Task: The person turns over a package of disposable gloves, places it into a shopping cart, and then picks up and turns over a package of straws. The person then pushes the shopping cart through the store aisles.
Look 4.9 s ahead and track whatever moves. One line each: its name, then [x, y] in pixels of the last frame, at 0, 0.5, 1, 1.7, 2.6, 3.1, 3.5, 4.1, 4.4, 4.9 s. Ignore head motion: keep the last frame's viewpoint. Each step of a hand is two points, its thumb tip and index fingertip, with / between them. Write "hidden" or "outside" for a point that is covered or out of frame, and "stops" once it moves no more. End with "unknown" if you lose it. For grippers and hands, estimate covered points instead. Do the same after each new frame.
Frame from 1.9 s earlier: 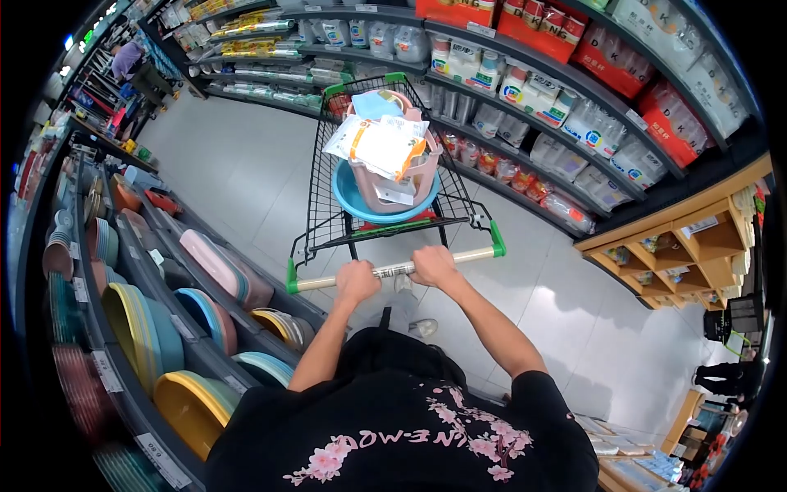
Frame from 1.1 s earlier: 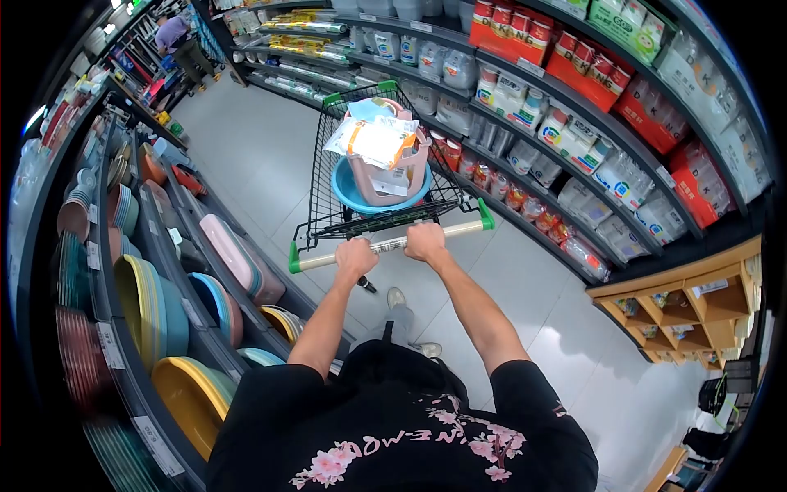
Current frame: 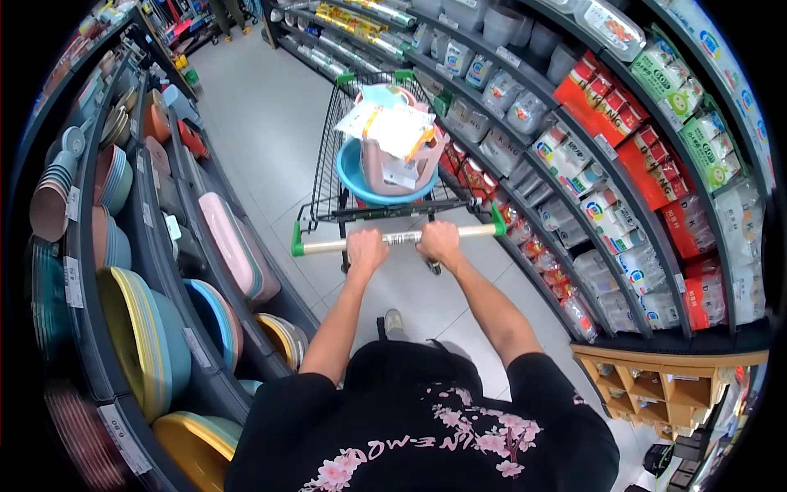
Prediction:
black wire shopping cart with green trim: [390, 170] [363, 145] [358, 111] [339, 79] [291, 68] [284, 60] [286, 48] [285, 32] [282, 31] [271, 30]
left hand: [381, 243]/[378, 242] [360, 205]/[358, 193] [351, 170]/[350, 167] [329, 129]/[327, 133] [296, 111]/[290, 105] [294, 103]/[288, 91] [289, 87]/[285, 76] [284, 67]/[280, 57] [281, 66]/[278, 56] [272, 60]/[269, 52]
right hand: [426, 243]/[430, 239] [397, 203]/[396, 187] [383, 170]/[387, 164] [356, 125]/[360, 122] [317, 99]/[322, 96] [309, 99]/[306, 80] [306, 83]/[302, 66] [299, 62]/[296, 47] [295, 61]/[293, 46] [286, 58]/[284, 44]

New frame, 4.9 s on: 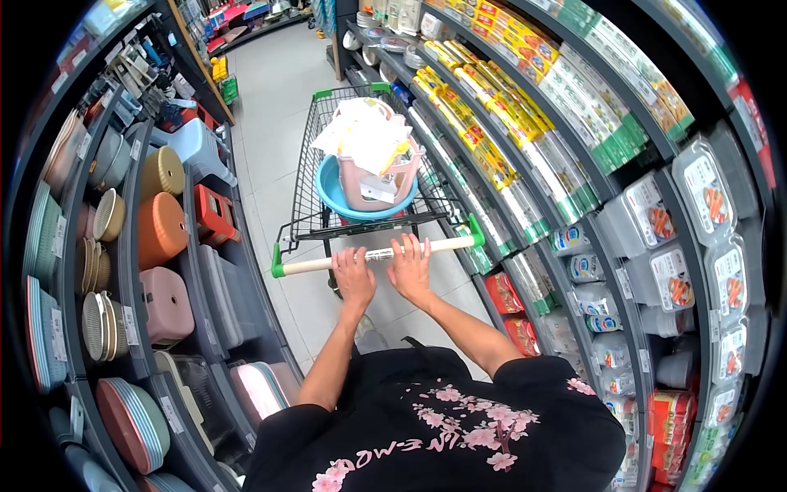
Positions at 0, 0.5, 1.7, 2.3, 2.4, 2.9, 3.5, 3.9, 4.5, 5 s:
black wire shopping cart with green trim: [368, 178] [343, 156] [352, 107] [346, 96] [344, 95] [334, 80] [314, 72] [319, 65] [330, 63] [334, 56]
left hand: [369, 268]/[365, 248] [340, 232]/[340, 217] [352, 185]/[345, 158] [354, 161]/[343, 136] [353, 158]/[343, 133] [348, 135]/[341, 113] [333, 113]/[324, 95] [330, 97]/[324, 88] [332, 86]/[330, 91] [338, 82]/[338, 87]
right hand: [393, 265]/[395, 239] [367, 238]/[371, 211] [376, 178]/[371, 150] [373, 156]/[367, 130] [372, 152]/[366, 126] [367, 129]/[361, 108] [350, 107]/[345, 89] [347, 97]/[343, 84] [357, 81]/[355, 84] [366, 71]/[363, 74]

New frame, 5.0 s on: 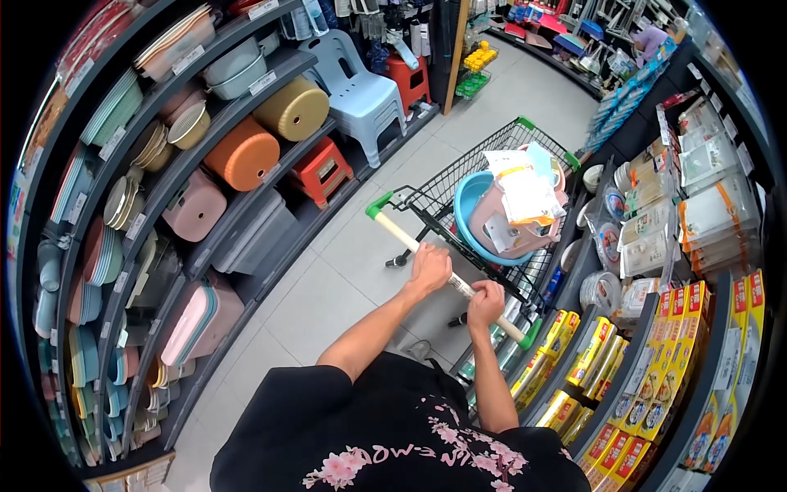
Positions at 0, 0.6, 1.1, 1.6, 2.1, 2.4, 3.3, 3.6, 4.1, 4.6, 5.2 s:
black wire shopping cart with green trim: [492, 221] [489, 197] [485, 169] [489, 155] [494, 153] [497, 154] [498, 160] [493, 168] [492, 177] [498, 181] [485, 185]
left hand: [451, 258]/[447, 261] [460, 236]/[459, 243] [460, 207]/[459, 211] [469, 189]/[459, 196] [467, 187]/[460, 195] [468, 189]/[461, 197] [465, 188]/[455, 199] [464, 198]/[456, 209] [463, 208]/[455, 221] [463, 213]/[457, 223] [466, 234]/[451, 244]
right hand: [486, 288]/[479, 288] [503, 269]/[497, 269] [494, 234]/[491, 236] [482, 201]/[485, 218] [482, 200]/[483, 216] [481, 203]/[482, 220] [481, 205]/[482, 221] [478, 210]/[483, 227] [478, 221]/[484, 238] [483, 227]/[487, 243] [475, 251]/[491, 255]

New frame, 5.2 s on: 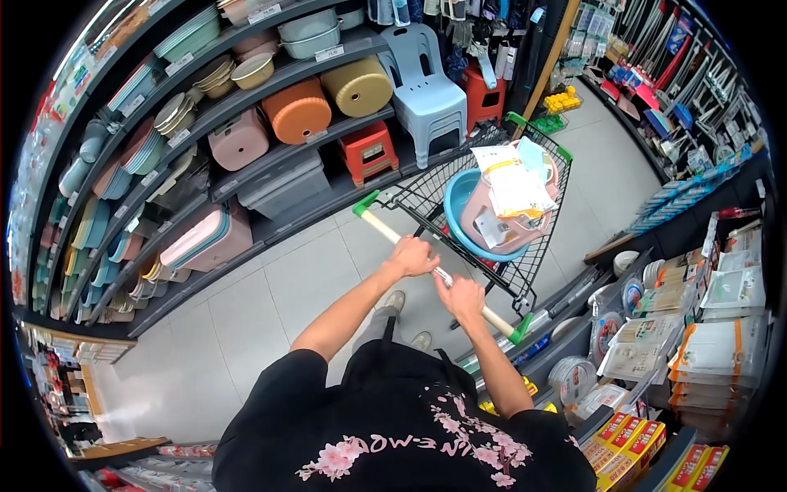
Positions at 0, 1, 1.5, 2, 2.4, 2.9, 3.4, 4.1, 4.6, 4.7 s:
black wire shopping cart with green trim: [480, 218] [427, 230] [383, 246] [361, 250] [353, 251] [354, 243] [360, 236] [384, 219] [429, 192] [437, 185]
left hand: [441, 256]/[426, 260] [400, 294]/[389, 302] [365, 318]/[357, 326] [349, 324]/[342, 331] [349, 318]/[341, 325] [347, 316]/[339, 323] [348, 312]/[343, 317] [355, 291]/[347, 294] [377, 242]/[368, 247] [381, 233]/[372, 239]
right hand: [440, 275]/[457, 287] [421, 319]/[431, 317] [390, 338]/[401, 336] [376, 339]/[387, 338] [372, 334]/[385, 333] [371, 330]/[382, 330] [377, 329]/[383, 328] [379, 310]/[387, 311] [395, 271]/[403, 275] [398, 264]/[406, 267]

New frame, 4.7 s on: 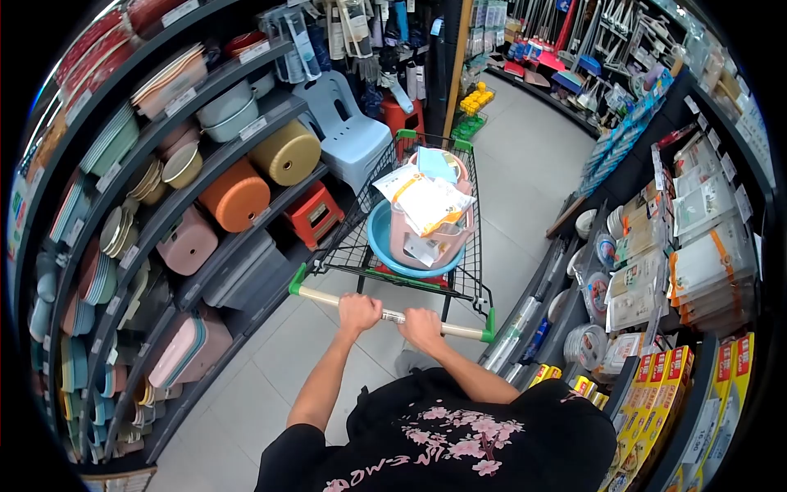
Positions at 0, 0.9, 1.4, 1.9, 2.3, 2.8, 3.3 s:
black wire shopping cart with green trim: [412, 236] [452, 194] [445, 182] [412, 176] [396, 176] [414, 186] [411, 190]
left hand: [377, 300]/[369, 307] [402, 241]/[393, 249] [397, 226]/[389, 234] [374, 216]/[366, 225] [363, 214]/[355, 223] [362, 217]/[353, 225] [371, 228]/[363, 232]
right hand: [403, 321]/[411, 321] [424, 267]/[429, 268] [416, 254]/[422, 256] [389, 243]/[396, 245] [378, 241]/[386, 244] [375, 250]/[384, 247] [376, 253]/[389, 240]

